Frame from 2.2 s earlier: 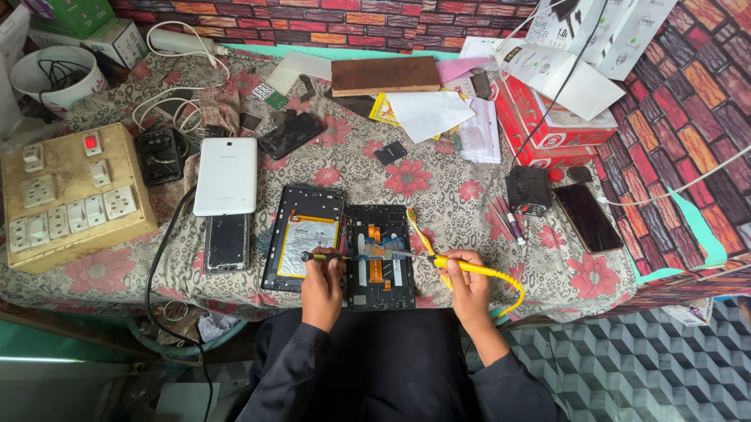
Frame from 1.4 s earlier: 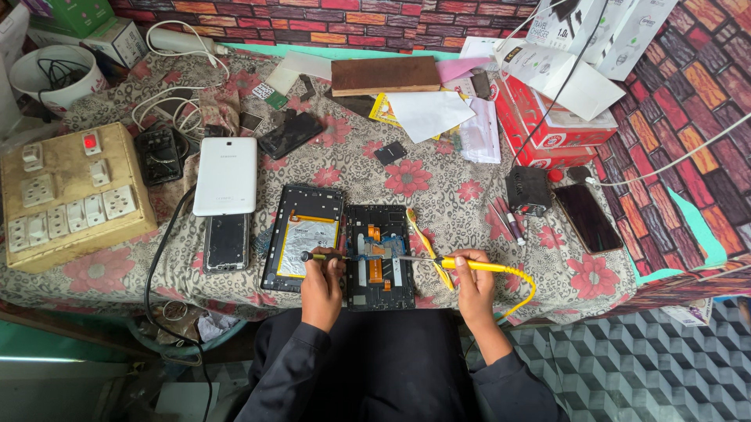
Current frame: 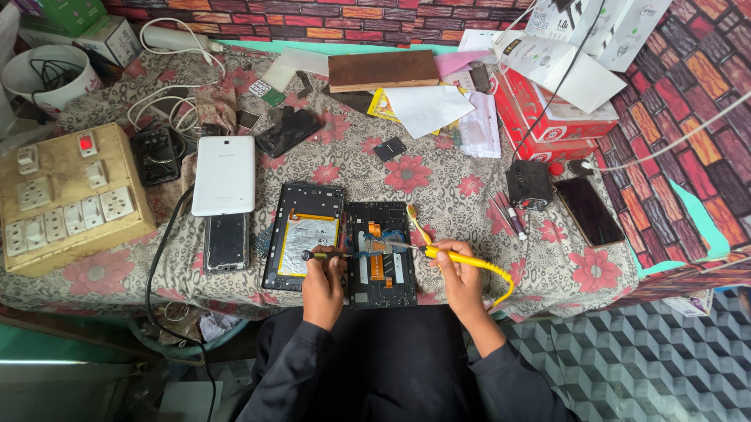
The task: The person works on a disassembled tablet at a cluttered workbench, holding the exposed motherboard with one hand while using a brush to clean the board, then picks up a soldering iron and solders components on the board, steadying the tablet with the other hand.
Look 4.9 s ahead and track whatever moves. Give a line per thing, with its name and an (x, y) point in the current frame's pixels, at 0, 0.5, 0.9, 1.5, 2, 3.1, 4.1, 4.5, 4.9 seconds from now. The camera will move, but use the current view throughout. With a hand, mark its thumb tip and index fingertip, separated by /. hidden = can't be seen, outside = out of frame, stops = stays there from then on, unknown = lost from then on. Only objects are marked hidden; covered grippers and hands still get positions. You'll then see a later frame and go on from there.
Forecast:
yellow soldering iron: (442, 253) (438, 246) (433, 241) (426, 238) (431, 249) (457, 251) (453, 242) (446, 239) (444, 236)
right hand: (441, 253)/(440, 247) (436, 244)/(434, 240) (430, 239)/(427, 236) (422, 235)/(422, 233) (431, 245)/(431, 242) (458, 248)/(457, 245) (453, 237)/(451, 235) (444, 234)/(443, 234) (442, 232)/(441, 232)

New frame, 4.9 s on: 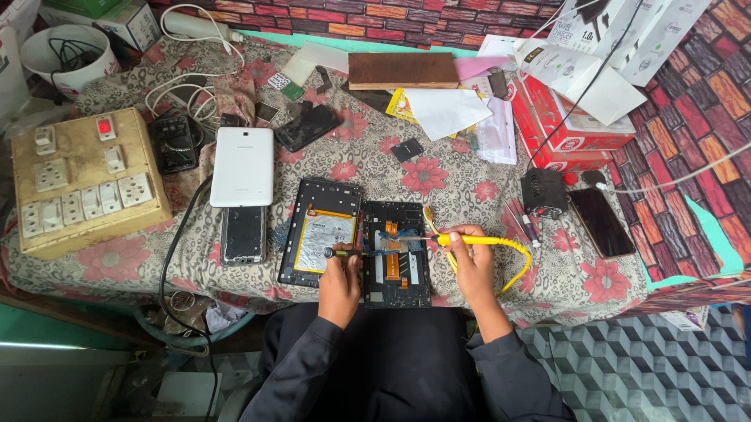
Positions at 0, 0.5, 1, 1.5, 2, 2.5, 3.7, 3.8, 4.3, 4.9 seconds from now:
yellow soldering iron: (454, 239) (449, 238) (444, 235) (439, 235) (435, 235) (435, 232) (438, 244) (438, 244) (438, 245) (433, 249)
right hand: (452, 235)/(451, 234) (445, 232)/(444, 232) (441, 230)/(440, 230) (435, 231)/(434, 230) (431, 230)/(430, 229) (431, 229)/(430, 229) (436, 239)/(434, 239) (435, 239)/(434, 239) (437, 241)/(435, 241) (431, 244)/(429, 244)

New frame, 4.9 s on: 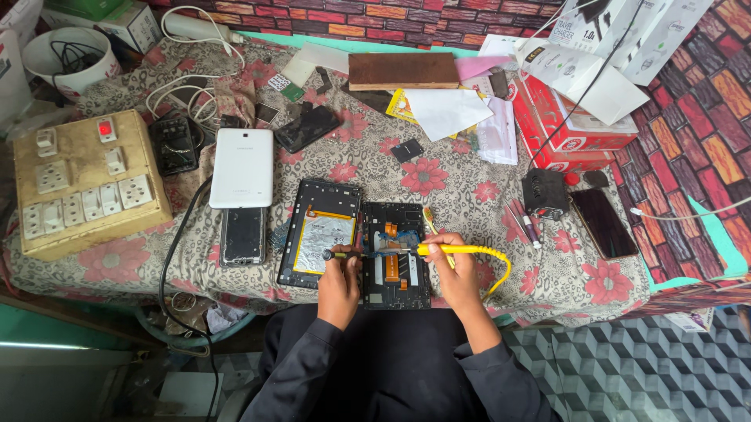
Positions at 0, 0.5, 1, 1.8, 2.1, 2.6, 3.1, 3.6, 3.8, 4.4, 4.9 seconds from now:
yellow soldering iron: (434, 250) (444, 254) (451, 256) (462, 255) (462, 253) (462, 254) (460, 249) (451, 244) (452, 244) (451, 242) (446, 242)
right hand: (432, 245)/(430, 245) (442, 249)/(440, 247) (449, 252)/(448, 249) (461, 249)/(460, 247) (460, 249)/(459, 246) (460, 249)/(460, 248) (458, 246)/(458, 243) (448, 241)/(448, 239) (449, 241)/(449, 238) (446, 240)/(446, 237) (443, 240)/(442, 235)

